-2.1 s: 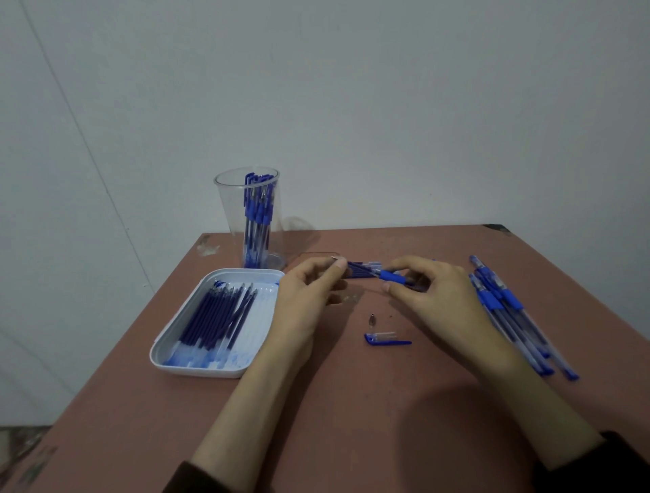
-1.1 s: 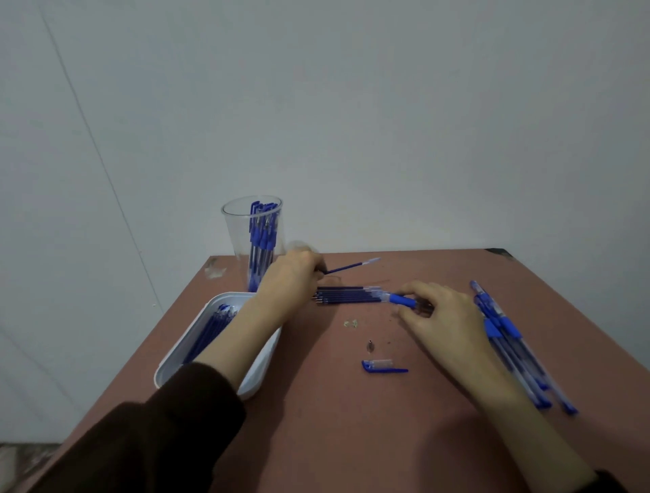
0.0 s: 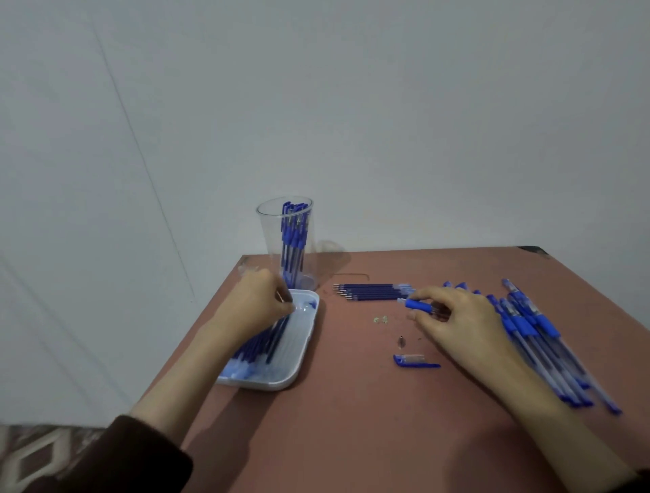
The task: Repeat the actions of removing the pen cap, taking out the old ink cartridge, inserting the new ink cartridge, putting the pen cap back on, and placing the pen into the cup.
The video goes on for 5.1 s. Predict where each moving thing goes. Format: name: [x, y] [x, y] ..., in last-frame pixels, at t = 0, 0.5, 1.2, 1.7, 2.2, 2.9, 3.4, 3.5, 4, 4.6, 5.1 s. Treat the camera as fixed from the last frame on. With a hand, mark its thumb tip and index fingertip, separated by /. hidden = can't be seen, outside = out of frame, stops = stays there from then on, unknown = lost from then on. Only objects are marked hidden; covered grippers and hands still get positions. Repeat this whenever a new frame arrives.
blue-grip pen: [431, 309] [431, 310] [435, 306] [436, 309] [434, 310] [450, 307] [442, 307] [442, 308] [440, 308] [427, 302] [417, 301]
blue ink cartridge: [277, 340] [276, 340] [355, 275] [356, 277] [359, 280] [422, 263] hidden hidden hidden hidden hidden
metal pen tip cone: [401, 342] [401, 342] [401, 342] [401, 342] [401, 342] [401, 337] [388, 286] [389, 287] [397, 294] [394, 282] [389, 279]
left hand: [291, 302]/[290, 302] [281, 318]/[267, 319] [348, 272]/[345, 263] [348, 272]/[343, 264] [353, 274]/[348, 268] [404, 337]/[408, 328] [387, 289]/[390, 282] [387, 289]/[390, 282] [394, 294]/[397, 288] [400, 291]/[406, 284] [405, 279]/[407, 281]
right hand: [413, 313]/[407, 301] [413, 312]/[407, 305] [414, 302]/[406, 291] [417, 308]/[408, 300] [413, 310]/[406, 300] [426, 280]/[419, 277] [414, 302]/[407, 291] [415, 301]/[408, 289] [410, 304]/[404, 289] [405, 296]/[405, 297] [402, 295]/[398, 297]

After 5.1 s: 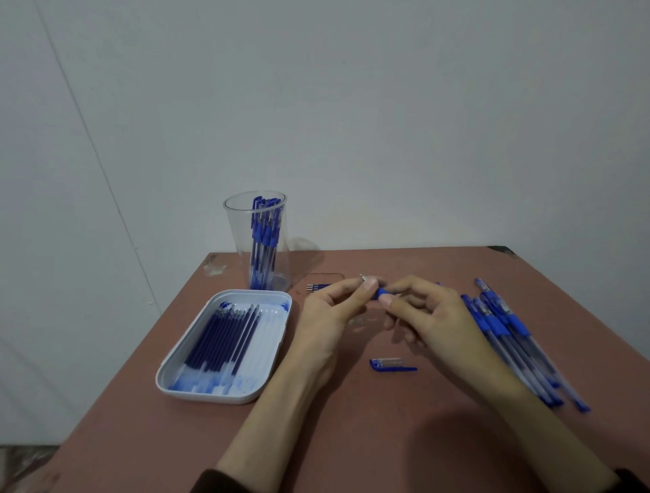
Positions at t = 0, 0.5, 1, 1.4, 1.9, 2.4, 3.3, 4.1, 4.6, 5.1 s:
blue-grip pen: [396, 303] [432, 306] [429, 297] [419, 305] [412, 308] [409, 309] [240, 157] [262, 235] hidden hidden
metal pen tip cone: [367, 280] [406, 260] [386, 286] hidden hidden hidden hidden hidden hidden hidden
clear pen cap with blue clip: [390, 365] [390, 365] [361, 301] [364, 304] [366, 310] [365, 308] [224, 116] hidden hidden hidden
blue-grip pen: [541, 353] [541, 353] [541, 353] [541, 353] [541, 353] [541, 353] [541, 353] [541, 353] [541, 353] [557, 339]
left hand: [384, 279]/[385, 282] [415, 346]/[399, 330] [367, 306]/[368, 295] [371, 312]/[375, 295] [376, 315]/[380, 302] [379, 311]/[382, 297] [231, 121]/[226, 108] [252, 199]/[259, 205] [369, 300]/[378, 293] [357, 304]/[369, 294]
right hand: [380, 297]/[376, 299] [416, 274]/[409, 283] [404, 297]/[397, 286] [403, 308]/[391, 303] [389, 309]/[382, 306] [388, 306]/[379, 303] [384, 310]/[374, 301] [383, 312]/[372, 308] [498, 296]/[486, 292] [512, 291]/[529, 300]

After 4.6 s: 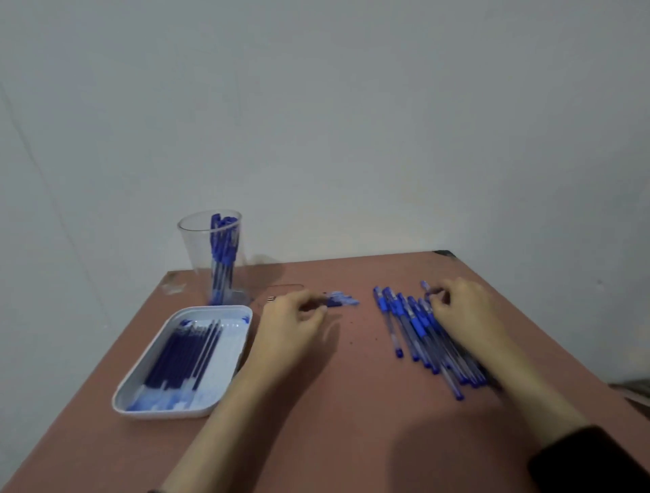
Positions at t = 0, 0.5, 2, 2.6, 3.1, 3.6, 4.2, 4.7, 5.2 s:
blue-grip pen: [462, 333] [475, 329] [382, 313] [345, 320] [342, 316] [350, 319] [370, 311] [370, 314] [363, 316]
clear pen cap with blue clip: hidden [444, 286] [350, 357] stops
metal pen tip cone: hidden hidden [357, 290] [327, 292] [326, 296] [322, 301] [324, 326] [329, 346] [327, 344]
blue ink cartridge: hidden hidden hidden hidden hidden hidden [343, 290] [341, 295] [330, 315]
left hand: [323, 307]/[332, 300] [314, 312]/[324, 302] [341, 347]/[340, 345] [329, 299]/[344, 290] [323, 298]/[324, 280] [322, 302]/[320, 284] [327, 319]/[328, 315] [334, 347]/[337, 319] [320, 315]/[325, 311]
right hand: [437, 296]/[428, 293] [448, 290]/[462, 298] [363, 301]/[356, 278] [332, 302]/[319, 313] [328, 310]/[320, 305] [331, 314]/[328, 305] [354, 301]/[353, 295] [352, 306]/[350, 298] [351, 315]/[343, 308]

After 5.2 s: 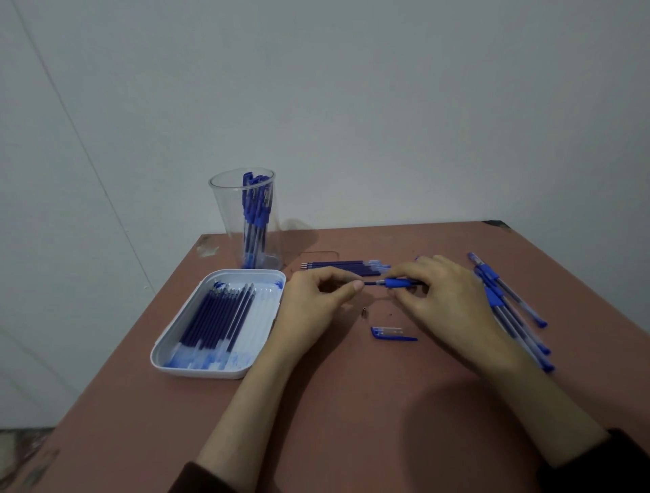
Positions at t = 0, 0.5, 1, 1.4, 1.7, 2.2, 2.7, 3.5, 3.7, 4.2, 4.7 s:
blue-grip pen: [413, 285] [417, 281] [415, 283] [411, 284] [409, 286] [401, 294] [406, 289] [414, 285] stops
blue ink cartridge: [370, 284] [326, 276] [354, 244] [347, 261] [349, 260] hidden hidden hidden hidden hidden hidden
blue ink cartridge: [241, 321] hidden hidden hidden hidden [240, 323] [291, 239] [335, 251] [338, 255] [339, 256] [344, 257]
left hand: [359, 283]/[364, 278] [304, 278]/[309, 274] [332, 244]/[336, 243] [310, 252]/[328, 257] [319, 242]/[329, 241] [247, 310]/[230, 312] [284, 219]/[290, 222] [330, 247]/[327, 239] [333, 252]/[331, 242] [335, 253]/[332, 246] [346, 255]/[345, 248]
right hand: [392, 284]/[383, 277] [401, 282]/[392, 276] [395, 284]/[388, 277] [390, 287]/[381, 279] [391, 289]/[382, 279] [386, 299]/[377, 288] [389, 290]/[383, 284] [397, 280]/[387, 278] [398, 280]/[388, 276] [401, 280]/[389, 271] [388, 277]/[381, 262]

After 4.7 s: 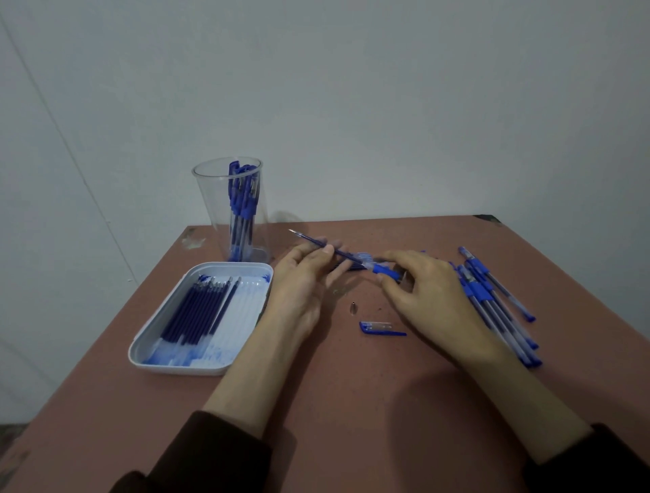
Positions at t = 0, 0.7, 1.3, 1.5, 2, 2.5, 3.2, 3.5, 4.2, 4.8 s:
blue-grip pen: [403, 278] [418, 270] [407, 276] [407, 276] [395, 270] [393, 269] [398, 280] [400, 268] [411, 270] [404, 275]
clear pen cap with blue clip: [380, 328] [380, 328] [380, 328] [380, 328] [380, 328] [380, 328] [380, 328] [380, 328] [347, 269] [353, 274]
metal pen tip cone: [353, 308] [356, 303] [346, 250] [358, 257] [362, 252] [355, 244] [359, 242] [366, 239] [369, 261] hidden
blue ink cartridge: [333, 250] [385, 227] hidden hidden hidden hidden hidden hidden hidden hidden
left hand: [336, 248]/[334, 241] [358, 302]/[366, 295] [348, 253]/[351, 244] [362, 262]/[364, 251] [363, 239]/[361, 213] [369, 244]/[381, 241] [367, 243]/[378, 240] [375, 255]/[380, 246] [349, 272]/[357, 260] [360, 278]/[364, 260]
right hand: [378, 271]/[371, 256] [398, 242]/[389, 235] [378, 266]/[372, 257] [375, 268]/[370, 257] [372, 259]/[358, 254] [369, 260]/[360, 249] [375, 256]/[363, 255] [379, 254]/[368, 247] [392, 269]/[382, 259] [382, 281]/[373, 271]

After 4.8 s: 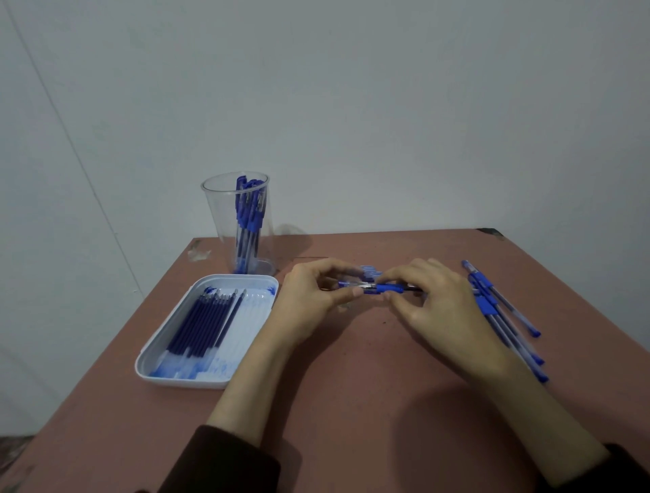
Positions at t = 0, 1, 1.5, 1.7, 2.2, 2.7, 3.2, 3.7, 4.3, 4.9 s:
blue-grip pen: [408, 289] [402, 285] [295, 199] [223, 117] [241, 177] [247, 219] hidden hidden hidden hidden
clear pen cap with blue clip: [357, 288] [358, 276] [257, 154] [185, 57] [233, 125] hidden hidden hidden hidden hidden
blue-grip pen: [500, 298] [500, 298] [500, 298] [500, 298] [500, 298] [500, 298] [504, 298] [508, 297] [400, 283] [401, 302]
clear pen cap with blue clip: hidden hidden hidden hidden hidden hidden hidden [472, 272] [365, 272] [357, 289]
left hand: [365, 292]/[368, 274] [368, 279]/[364, 260] [277, 176]/[263, 161] [202, 84]/[181, 33] [240, 137]/[235, 111] [252, 173]/[231, 192] [348, 271]/[359, 260] [336, 282]/[346, 267] [325, 275]/[334, 262] [343, 276]/[352, 270]
right hand: [387, 295]/[377, 285] [379, 282]/[373, 274] [375, 282]/[370, 254] [372, 289]/[366, 263] [369, 290]/[365, 272] [371, 292]/[363, 276] [441, 272]/[432, 267] [504, 292]/[526, 300] [378, 280]/[368, 269] [356, 291]/[351, 277]

